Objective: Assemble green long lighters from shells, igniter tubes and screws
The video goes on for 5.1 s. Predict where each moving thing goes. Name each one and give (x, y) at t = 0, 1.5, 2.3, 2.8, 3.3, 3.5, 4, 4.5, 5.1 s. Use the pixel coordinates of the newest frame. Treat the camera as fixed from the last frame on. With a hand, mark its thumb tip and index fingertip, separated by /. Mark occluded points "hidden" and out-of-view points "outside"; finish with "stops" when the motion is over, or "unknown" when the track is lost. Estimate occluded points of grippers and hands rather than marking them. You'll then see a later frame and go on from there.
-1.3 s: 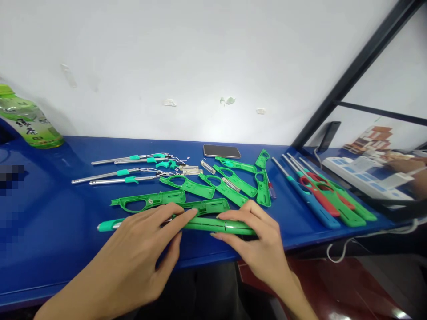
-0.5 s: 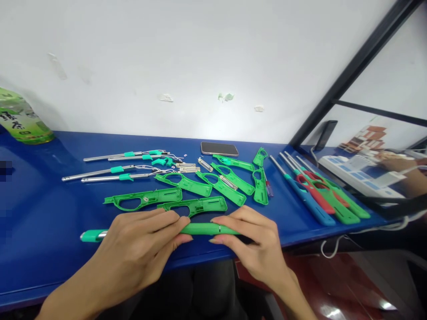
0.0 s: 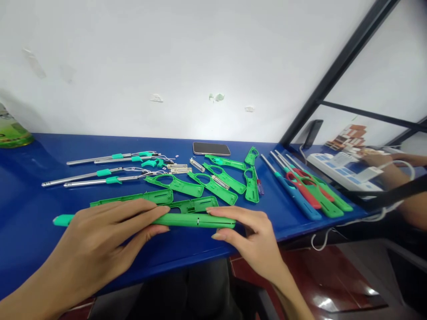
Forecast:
green long lighter with metal tube: (170, 220) (166, 218) (165, 223) (164, 224) (162, 233) (161, 238) (157, 241) stops
green lighter shell half: (135, 199) (135, 199) (135, 199) (135, 199) (135, 199) (135, 199) (132, 204) (126, 198) (111, 187)
left hand: (158, 222)/(166, 212) (161, 224)/(169, 205) (156, 222)/(163, 218) (158, 227)/(164, 222) (148, 231)/(166, 220) (145, 236)/(162, 226) (121, 202)/(126, 196) (120, 207)/(120, 192) (91, 185)/(114, 183)
right hand: (207, 234)/(207, 215) (213, 231)/(217, 206) (212, 231)/(212, 220) (211, 230)/(210, 218) (205, 234)/(200, 222) (205, 236)/(200, 227) (208, 231)/(202, 232) (213, 224)/(207, 228) (212, 224)/(207, 228)

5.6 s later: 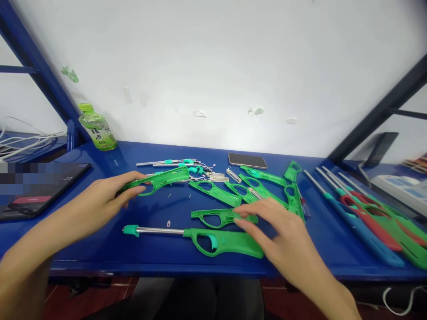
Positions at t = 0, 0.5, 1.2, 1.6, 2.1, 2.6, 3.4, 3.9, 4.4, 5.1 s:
green long lighter with metal tube: (202, 240) (202, 240) (202, 240) (198, 243) (199, 243) (203, 242) (205, 242) (205, 248) (193, 245) (173, 240)
green lighter shell half: (157, 180) (131, 200) (135, 200) stops
left hand: (143, 186)/(148, 183) (116, 194)/(113, 200) (128, 225)/(134, 222) (153, 232)/(158, 235) (172, 239)/(180, 238) (177, 236)/(182, 239) (184, 231)/(185, 237) (181, 245)/(199, 239) unknown
right hand: (238, 220)/(233, 217) (191, 192)/(191, 197) (197, 244)/(203, 225) (201, 260)/(202, 234) (202, 257)/(202, 235) (200, 263)/(206, 232) (204, 270)/(206, 231) (200, 276)/(206, 236) (198, 216)/(195, 215) (218, 188)/(220, 192)

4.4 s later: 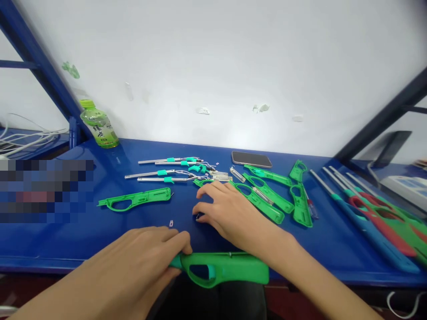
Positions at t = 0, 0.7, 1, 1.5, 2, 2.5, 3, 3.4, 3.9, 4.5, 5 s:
green long lighter with metal tube: (195, 245) (174, 240) (189, 233) (196, 240) (189, 244) (188, 244) (186, 242) (179, 244) (179, 243) (180, 243) (187, 244)
small silver screw: hidden hidden hidden hidden hidden (262, 224) (269, 232) (260, 238) hidden hidden hidden
right hand: (200, 215)/(197, 214) (222, 187)/(224, 191) (257, 200)/(259, 194) (254, 223)/(247, 218) (250, 224)/(243, 222) (266, 225)/(261, 227) (273, 229)/(270, 230) (268, 241)/(258, 235) (268, 250)/(256, 246) (266, 249)/(254, 247) (266, 240)/(260, 235)

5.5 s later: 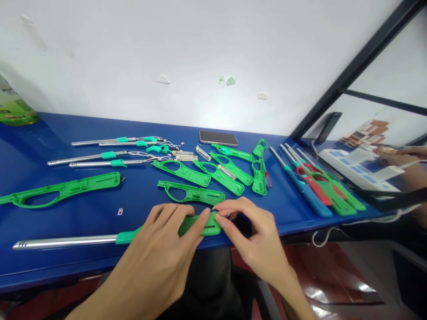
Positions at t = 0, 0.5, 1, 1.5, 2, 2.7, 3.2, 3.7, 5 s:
green long lighter with metal tube: (145, 233) (142, 233) (119, 233) (126, 233) (124, 230) (129, 236) (125, 235) (128, 230) (136, 222)
small silver screw: hidden (228, 213) (212, 210) hidden hidden hidden hidden hidden hidden
left hand: (191, 231)/(212, 213) (196, 229)/(204, 214) (185, 223)/(190, 210) (186, 231)/(191, 212) (190, 228)/(191, 212) (192, 231)/(195, 219) (192, 228)/(192, 218) unknown
right hand: (220, 217)/(215, 211) (230, 206)/(225, 203) (217, 211)/(215, 213) (201, 229)/(201, 205) (200, 226)/(202, 204) (197, 238)/(201, 222) (194, 237)/(199, 223) (208, 225)/(209, 240) (211, 251)/(201, 234)

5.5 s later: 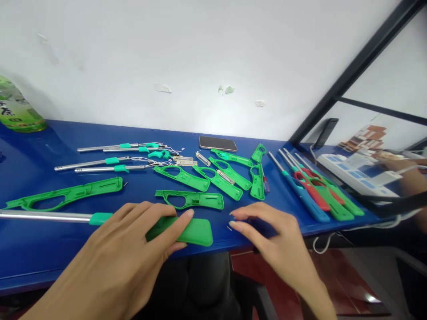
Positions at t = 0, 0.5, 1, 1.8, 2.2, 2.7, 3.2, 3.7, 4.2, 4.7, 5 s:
green long lighter with metal tube: (127, 222) (132, 237) (121, 245) (122, 240) (127, 245) (133, 229) (132, 233) stops
small silver screw: (229, 228) (224, 226) (232, 213) hidden hidden hidden hidden hidden hidden hidden hidden
left hand: (166, 238)/(193, 218) (181, 238)/(191, 221) (193, 244)/(180, 237) (191, 235)/(177, 237) (197, 234)/(193, 220) (194, 224)/(197, 210) (191, 230)/(198, 216) (192, 229)/(191, 223) (193, 229)/(193, 220) (193, 228)/(195, 214) (193, 229)/(195, 214)
right hand: (228, 227)/(228, 221) (226, 222)/(228, 227) (234, 208)/(236, 217) (239, 192)/(239, 208) (235, 193)/(240, 213) (207, 202)/(229, 221) (196, 199)/(216, 215) (191, 200)/(204, 219) (193, 202)/(207, 222) (207, 226)/(195, 219) (208, 224)/(194, 221)

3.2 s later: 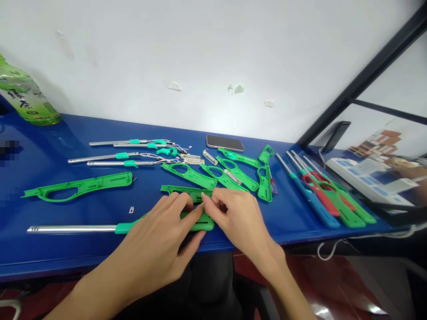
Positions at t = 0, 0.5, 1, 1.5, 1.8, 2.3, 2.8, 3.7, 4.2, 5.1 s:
red-handled screwdriver: (274, 186) (274, 186) (274, 186) (274, 186) (274, 186) (274, 186) (274, 185) (276, 184) (267, 185) (231, 187)
left hand: (199, 227)/(206, 214) (200, 227)/(198, 221) (201, 227)/(201, 217) (201, 226)/(202, 212) (201, 226)/(203, 212) (202, 227)/(203, 213) (205, 231)/(206, 211) stops
right hand: (205, 197)/(225, 214) (199, 198)/(212, 217) (202, 199)/(214, 220) (216, 224)/(203, 216) (217, 222)/(203, 218) (232, 213)/(215, 214) (237, 176)/(237, 178) (278, 187)/(281, 191) unknown

